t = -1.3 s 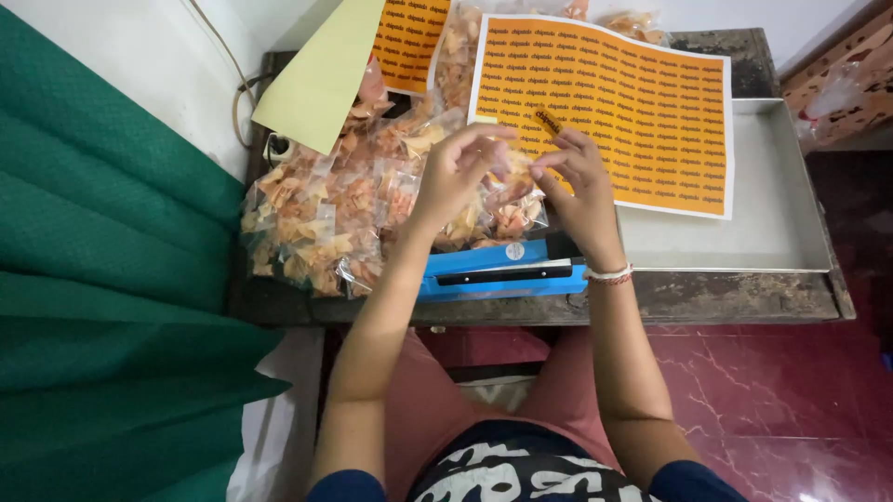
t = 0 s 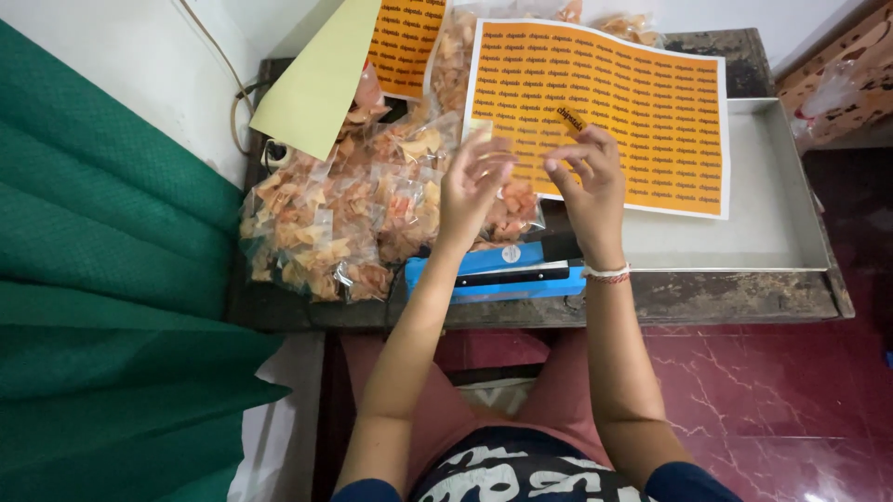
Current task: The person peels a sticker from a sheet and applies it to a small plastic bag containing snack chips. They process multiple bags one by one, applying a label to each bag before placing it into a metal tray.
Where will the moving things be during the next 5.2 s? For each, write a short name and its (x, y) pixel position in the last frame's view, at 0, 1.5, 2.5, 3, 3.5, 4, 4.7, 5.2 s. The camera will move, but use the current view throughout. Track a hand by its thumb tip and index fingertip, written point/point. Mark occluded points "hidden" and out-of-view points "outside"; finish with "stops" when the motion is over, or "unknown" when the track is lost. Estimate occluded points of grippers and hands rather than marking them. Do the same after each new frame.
small clear bag of chips: (497, 188) (508, 215) (509, 205) (510, 198) (513, 195) (516, 198) (508, 175) (519, 159)
orange label sticker: (571, 119) (549, 120) (549, 127) (547, 136) (560, 132) (548, 138) (571, 125) (595, 87)
left hand: (509, 168)/(489, 126) (525, 175)/(522, 168) (506, 168)/(520, 160) (514, 168)/(493, 158) (507, 171)/(518, 158) (515, 182)/(521, 160) (471, 160)/(505, 140) (505, 164)/(516, 164)
right hand: (546, 159)/(551, 156) (541, 147)/(542, 125) (541, 156)/(544, 152) (540, 176)/(536, 173) (561, 155)/(555, 141) (538, 155)/(539, 158) (578, 140)/(572, 133) (534, 144)/(537, 131)

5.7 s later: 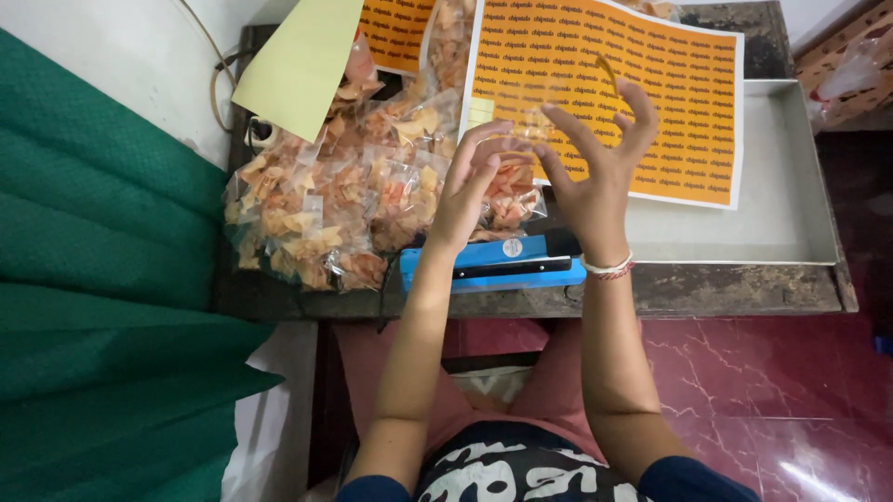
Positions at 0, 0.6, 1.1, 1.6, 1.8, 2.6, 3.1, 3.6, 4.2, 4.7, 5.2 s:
small clear bag of chips: (515, 160) (517, 148) (513, 155) (511, 165) (509, 175) (518, 160) (531, 172) (536, 169) (541, 169) (530, 163) (534, 160)
orange label sticker: (606, 70) (594, 74) (580, 82) (576, 84) (574, 85) (573, 105) (617, 102) (600, 105) (610, 105) (599, 144) (538, 178)
left hand: (498, 156)/(512, 126) (495, 145)/(522, 148) (502, 152)/(503, 119) (503, 148)/(505, 140) (496, 141)/(503, 141) (546, 155)/(520, 135) (512, 157)/(529, 141) (524, 169)/(530, 146) (532, 173)/(527, 136) (518, 171)/(511, 139) (516, 175)/(507, 141)
right hand: (535, 138)/(543, 114) (527, 140)/(530, 131) (530, 141)/(540, 149) (528, 140)/(536, 145) (524, 142)/(533, 150) (521, 141)/(535, 154) (564, 131)/(578, 122) (570, 126)/(575, 145) (578, 122)/(582, 144) (605, 143)/(631, 110) (545, 182)/(567, 138)

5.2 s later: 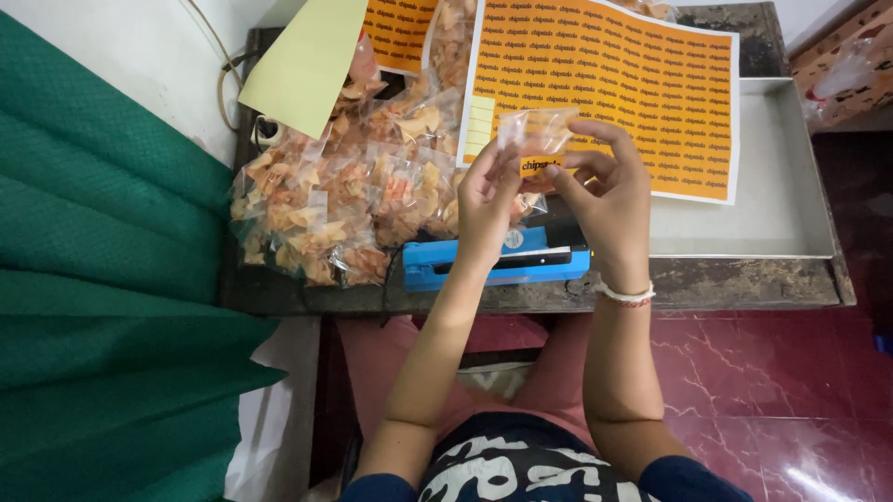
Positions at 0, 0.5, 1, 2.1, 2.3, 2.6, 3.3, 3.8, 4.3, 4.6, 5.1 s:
left hand: (518, 165)/(510, 132) (521, 170)/(514, 134) (519, 172)/(512, 136) (529, 168)/(521, 133) (525, 165)/(518, 128) (520, 161)/(516, 122) (504, 154)/(510, 115) (533, 170)/(521, 127) (527, 178)/(519, 135) (521, 180)/(515, 136) (529, 181)/(522, 137)
right hand: (547, 169)/(568, 126) (545, 166)/(573, 131) (546, 164)/(583, 128) (550, 160)/(581, 132) (547, 157)/(584, 131) (540, 151)/(563, 142) (551, 146)/(557, 145) (542, 152)/(549, 143) (552, 145)/(557, 146) (546, 147)/(551, 152) (551, 146)/(558, 150)

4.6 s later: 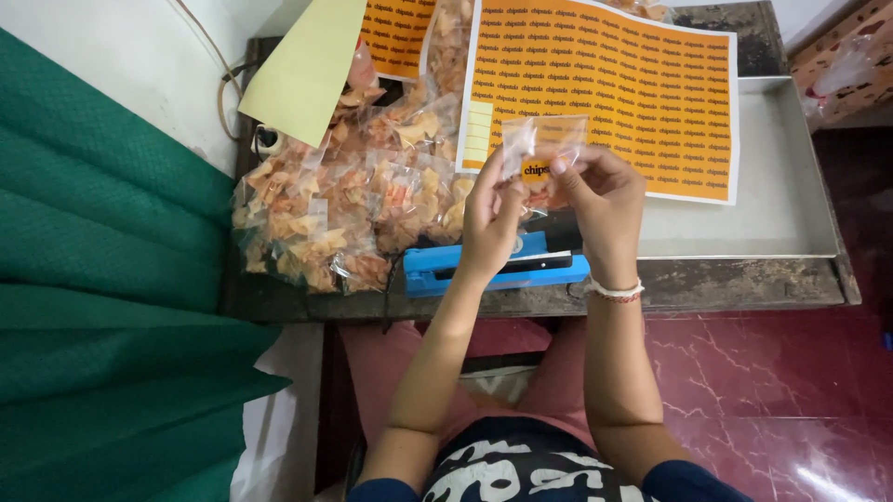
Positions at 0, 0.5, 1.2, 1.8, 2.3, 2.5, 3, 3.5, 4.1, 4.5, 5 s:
small clear bag of chips: (543, 160) (548, 158) (696, 151) (664, 213) (651, 193) (643, 158) hidden hidden hidden hidden hidden
orange label sticker: (541, 170) (547, 167) (693, 162) (664, 209) (644, 175) (638, 164) hidden hidden hidden hidden hidden
orange sticker sheet with white border: (603, 99) (603, 99) (603, 99) (619, 91) (661, 47) (651, 31) (616, 47) (604, 61) stops
left hand: (521, 186)/(514, 143) (528, 187)/(521, 143) (531, 127)/(521, 100) (504, 105)/(496, 92) (558, 48)/(556, 23) (544, 52)/(536, 28) (510, 83)/(495, 74) (501, 95)/(479, 74) (501, 87)/(492, 69) (502, 90)/(494, 71) (494, 89)/(493, 72)
right hand: (544, 154)/(549, 158) (549, 153)/(556, 157) (726, 150)/(716, 152) (680, 203)/(679, 205) (660, 194)/(649, 191) (653, 156)/(652, 158) (639, 131)/(646, 130) (584, 96)/(588, 85) (507, 77)/(502, 61) (505, 75)/(500, 65) (499, 71)/(499, 71)

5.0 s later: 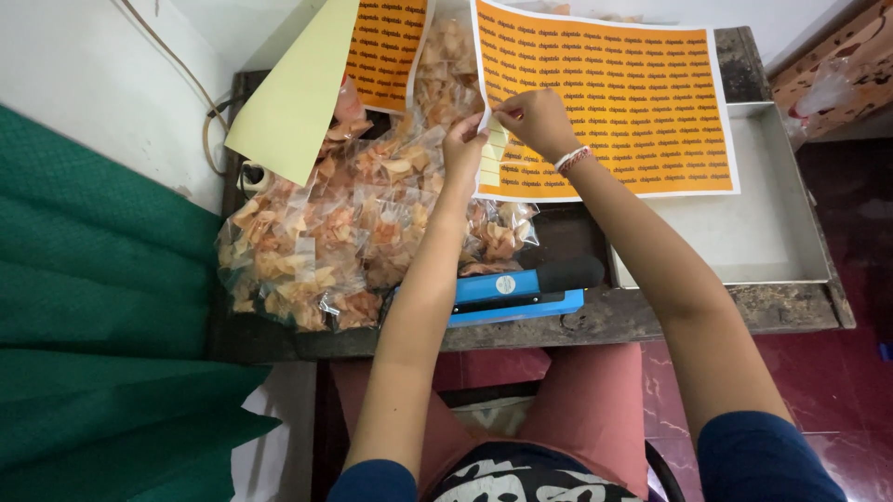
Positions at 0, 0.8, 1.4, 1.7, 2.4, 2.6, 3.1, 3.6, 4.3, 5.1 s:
orange label sticker: (500, 116) (500, 114) (502, 103) (511, 107) (530, 108) (532, 113) (554, 136) (558, 146) (555, 216) (554, 228)
small clear bag of chips: hidden hidden hidden hidden hidden hidden (387, 213) (386, 212) (458, 191) (494, 221)
left hand: (488, 130)/(487, 113) (490, 128)/(489, 109) (483, 130)/(483, 112) (483, 133)/(479, 114) (478, 128)/(468, 109) (464, 118)/(449, 93) (389, 190)/(377, 184) (382, 208)/(381, 205) (440, 173)/(438, 164) (478, 187)/(488, 197)
right hand: (493, 113)/(493, 113) (501, 106)/(504, 123) (503, 99)/(503, 109) (519, 94)/(517, 107) (528, 109)/(528, 108) (532, 112)/(544, 110) (548, 134)/(552, 134) (558, 141)/(549, 136) (556, 197)/(565, 190) (555, 205)/(558, 210)

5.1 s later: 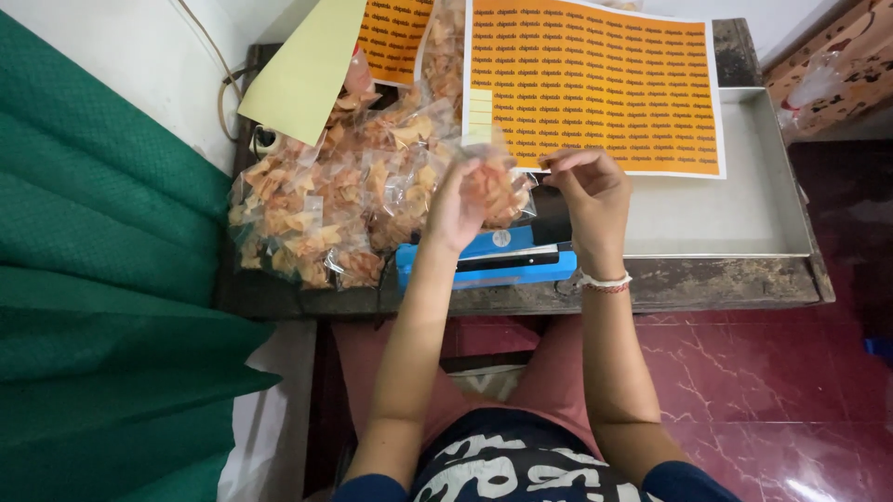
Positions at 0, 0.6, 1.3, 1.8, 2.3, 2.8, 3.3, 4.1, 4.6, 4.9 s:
orange label sticker: (547, 165) (549, 167) (514, 174) (515, 177) (514, 174) (511, 177) (510, 176) (512, 174) stops
small clear bag of chips: (491, 181) (507, 175) (510, 176) stops
left hand: (477, 148)/(486, 158) (488, 159)/(497, 145) (483, 168)/(494, 147) (487, 172)/(498, 152) (489, 175)/(498, 154) (489, 176)/(499, 154) (488, 177)/(499, 156) (509, 174)/(510, 153) stops
right hand: (550, 164)/(553, 166) (556, 163)/(557, 164) (527, 171)/(518, 156) (530, 172)/(530, 138) (527, 174)/(530, 128) (524, 177)/(540, 116) (522, 176)/(542, 109) (523, 173)/(541, 114) (527, 175)/(555, 119) (526, 172)/(558, 120)

